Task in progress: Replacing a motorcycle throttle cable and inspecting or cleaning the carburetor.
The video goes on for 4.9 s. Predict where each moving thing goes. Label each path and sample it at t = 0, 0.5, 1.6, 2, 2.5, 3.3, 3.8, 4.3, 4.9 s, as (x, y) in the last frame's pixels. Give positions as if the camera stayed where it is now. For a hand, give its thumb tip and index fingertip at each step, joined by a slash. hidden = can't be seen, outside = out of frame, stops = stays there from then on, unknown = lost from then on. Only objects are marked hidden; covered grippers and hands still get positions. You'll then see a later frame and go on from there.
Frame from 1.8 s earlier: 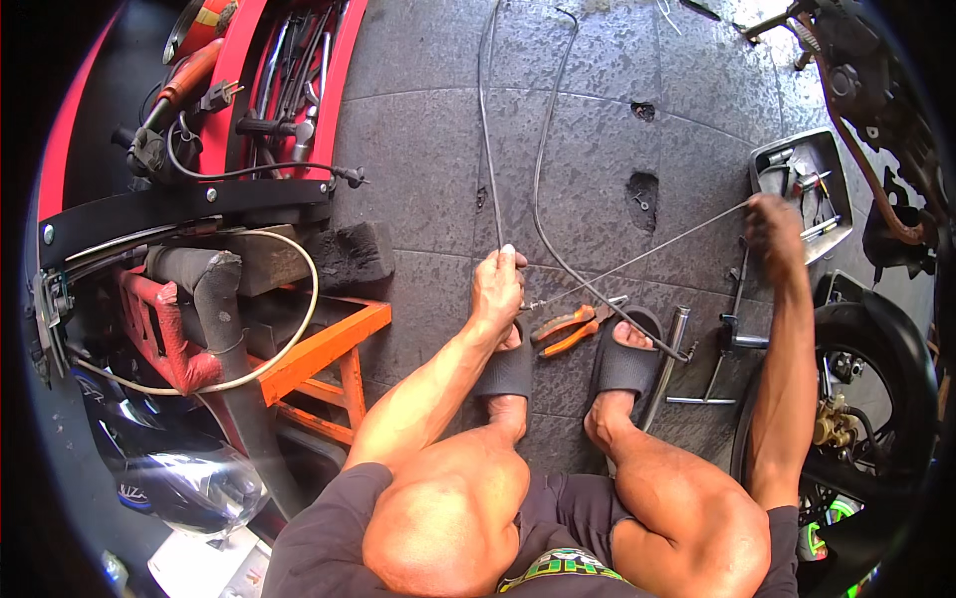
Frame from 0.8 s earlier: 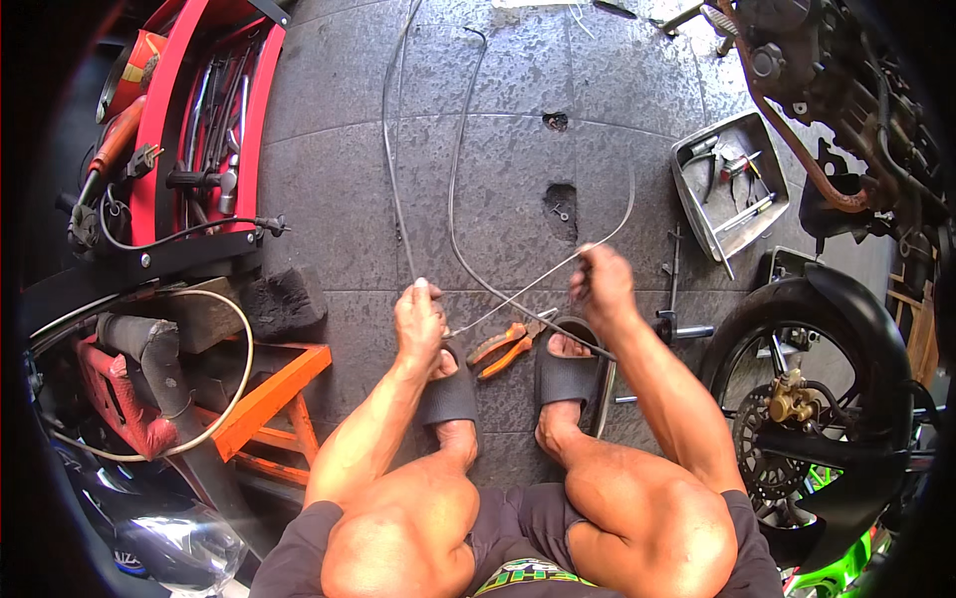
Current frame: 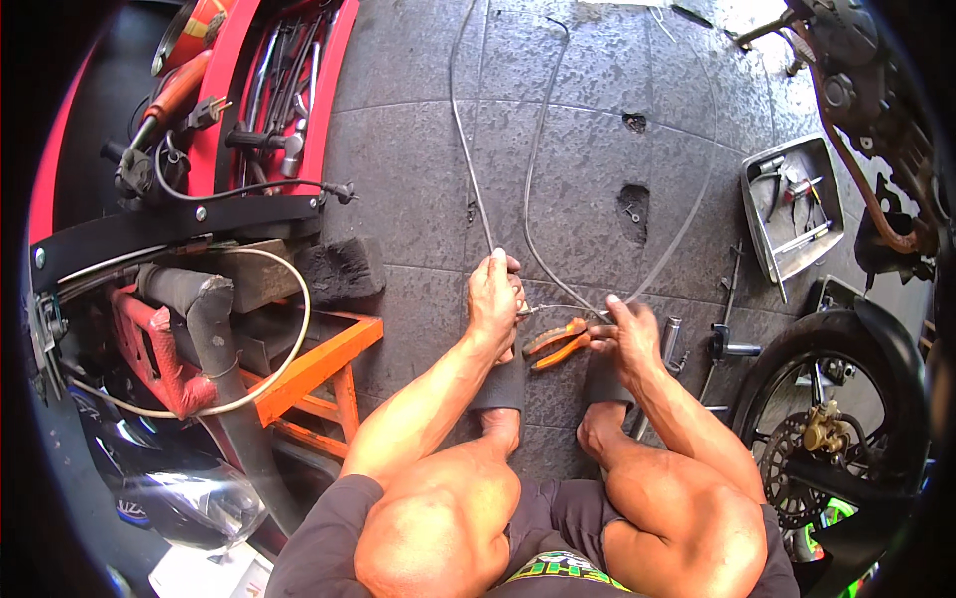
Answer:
black throttle cable housing: (459, 127) (465, 133) (469, 196) (573, 184) (613, 201) (644, 237) (611, 275) (612, 304) (620, 306)
thin steel inner cable wire: (692, 215) (701, 224) (723, 152) stops
left hand: (497, 252)/(513, 267) (486, 252)/(506, 272) (469, 187)/(488, 201) (553, 213)/(571, 248) (590, 233)/(585, 271) (606, 287)/(581, 306) (580, 285)/(565, 297) (592, 321)/(584, 323) (611, 313)/(602, 315)
right hand: (611, 296)/(626, 298) (633, 294)/(624, 282) (565, 407)/(579, 398) (595, 188)/(573, 183) (593, 204)/(599, 218) (684, 150)/(662, 144) (690, 198)/(665, 203) (670, 225)/(641, 226) (693, 232)/(658, 233)

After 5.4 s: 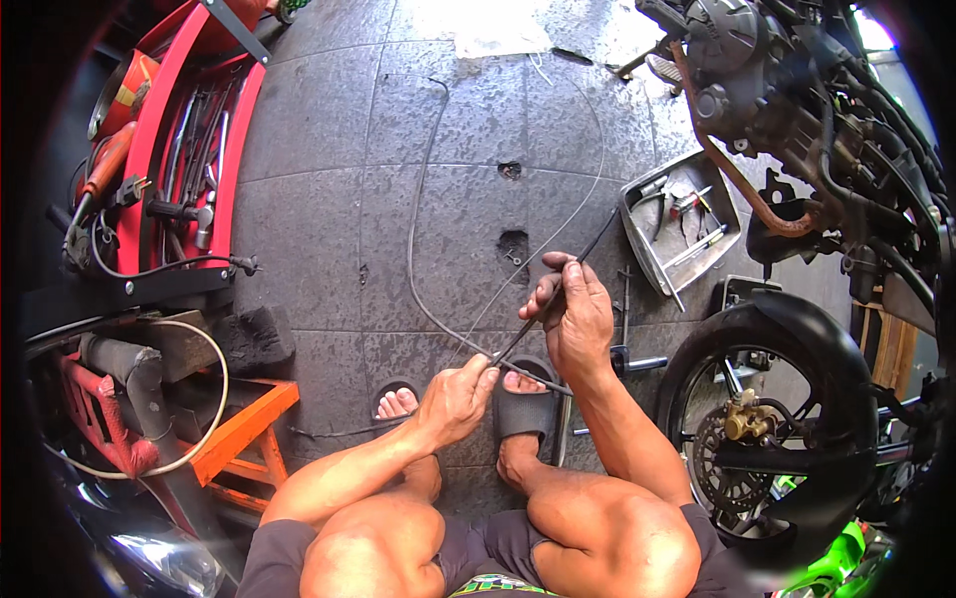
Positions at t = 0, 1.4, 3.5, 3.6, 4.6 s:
black throttle cable housing: (505, 353) (594, 378) hidden hidden (895, 486)
left hand: (492, 371)/(484, 375) (315, 329)/(313, 321) (831, 46)/(841, 47) (820, 34)/(828, 28) (716, 109)/(731, 118)
right hand: (574, 262)/(548, 257) (852, 364)/(831, 340) unknown

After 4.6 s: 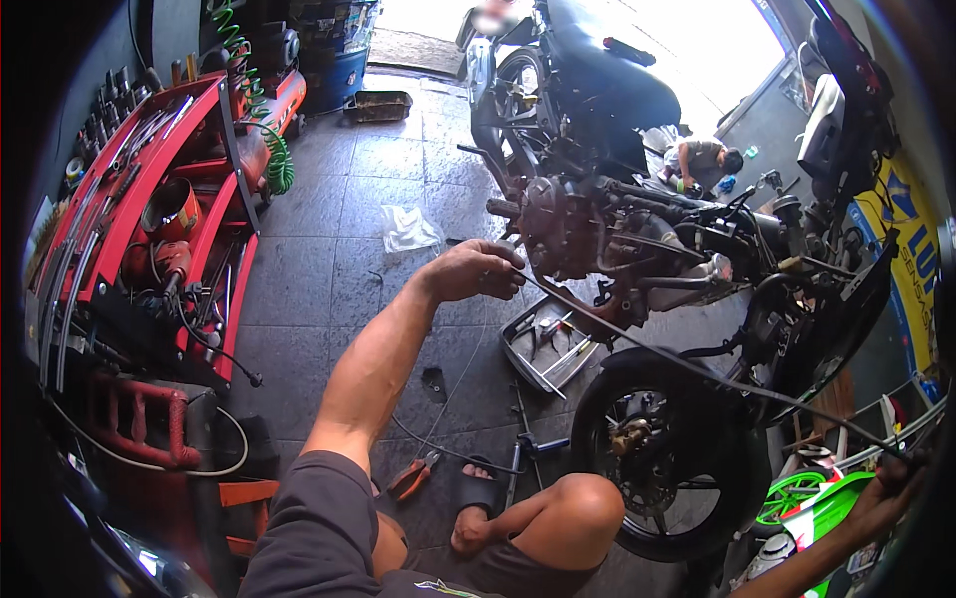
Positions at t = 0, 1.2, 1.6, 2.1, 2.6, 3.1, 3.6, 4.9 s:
black throttle cable housing: (702, 371) (577, 470) (571, 460) (574, 433) (568, 425) (550, 423) (526, 385) (687, 549)
left hand: (507, 265)/(520, 265) (605, 362)/(599, 373) (535, 368)/(539, 365) (486, 313)/(497, 315) (455, 298)/(470, 301) (426, 301)/(449, 308) (415, 247)/(460, 243) (670, 192)/(670, 188)

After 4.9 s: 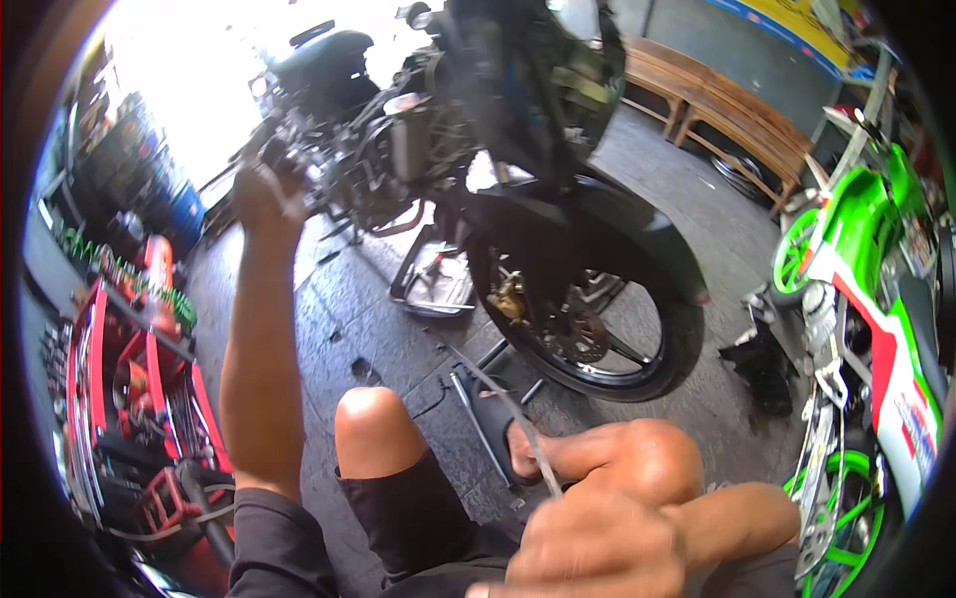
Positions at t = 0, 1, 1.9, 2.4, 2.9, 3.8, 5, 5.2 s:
black throttle cable housing: (456, 356) hidden (373, 308) (418, 333) (371, 364) (319, 398) (326, 408) (329, 407)
metal carburetor: hidden (599, 255) (675, 217) (554, 338) (352, 436) (377, 470) (390, 458) (395, 456)
left hand: (256, 126)/(277, 117) (275, 191)/(274, 190) (279, 180)/(273, 182) (350, 268)/(364, 250) (323, 418)/(324, 396) (349, 448)/(336, 407) (439, 488)/(355, 429) (444, 486)/(356, 431)
right hand: (530, 572)/(509, 565) (606, 262)/(616, 254) (685, 223)/(693, 215) (594, 352)/(588, 296) (383, 467)/(367, 423) (315, 364)/(346, 378) (361, 385)/(379, 399) (364, 381)/(382, 399)

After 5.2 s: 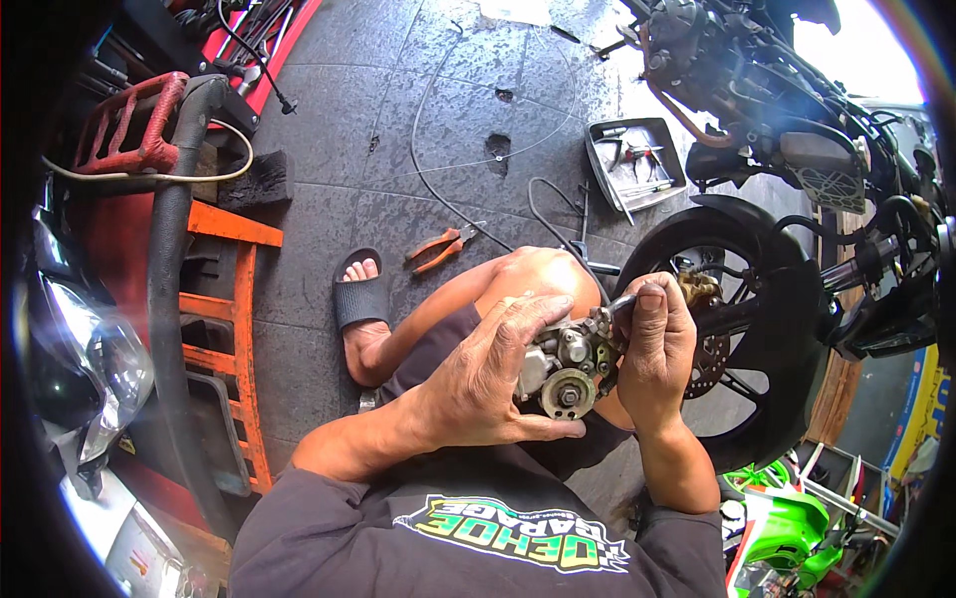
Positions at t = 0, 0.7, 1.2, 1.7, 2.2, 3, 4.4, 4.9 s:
black throttle cable housing: (547, 226) (624, 305) (620, 321) (611, 324) (630, 324) (585, 358) hidden hidden
metal carburetor: (566, 368) (560, 364) (550, 374) (534, 369) (537, 365) (534, 382) (546, 361) (540, 374)
left hand: (567, 433)/(564, 304) (558, 436)/(566, 301) (554, 445)/(559, 316) (519, 446)/(551, 309) (522, 438)/(560, 307) (543, 420)/(562, 324) (524, 362)/(514, 324) (527, 399)/(496, 349)
right hand: (654, 288)/(625, 305) (651, 283)/(629, 303) (648, 302)/(636, 322) (640, 317)/(628, 330) (669, 314)/(647, 331) (596, 350)/(602, 352) (562, 321)/(544, 304) (569, 370)/(555, 340)

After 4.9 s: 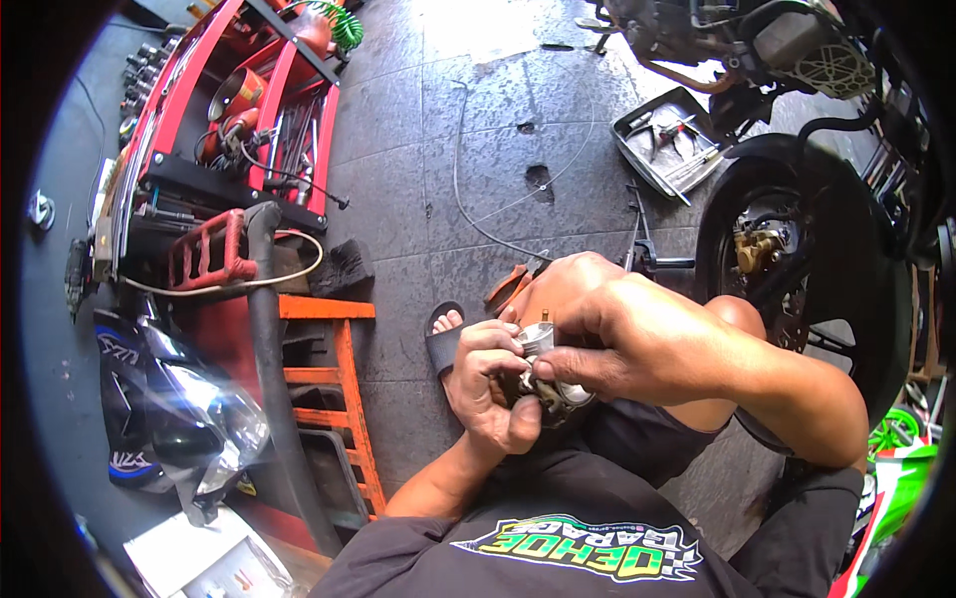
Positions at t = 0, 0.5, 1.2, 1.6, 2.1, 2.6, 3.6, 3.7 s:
metal carburetor: (544, 374) (541, 377) (545, 369) (547, 365) (544, 362) (545, 354) (559, 359) (556, 359)
left hand: (546, 400)/(518, 361) (587, 419)/(521, 377) (590, 385)/(541, 357) (594, 382)/(534, 374) (583, 369)/(518, 345) (585, 357)/(526, 332) (549, 371)/(540, 354) (550, 369)/(542, 350)
right hand: (543, 364)/(544, 341) (574, 397)/(590, 384) (575, 346)/(603, 347) (572, 354)/(588, 342) (554, 340)/(563, 327) (554, 323)/(570, 313) (580, 342)/(610, 336) (580, 342)/(611, 337)

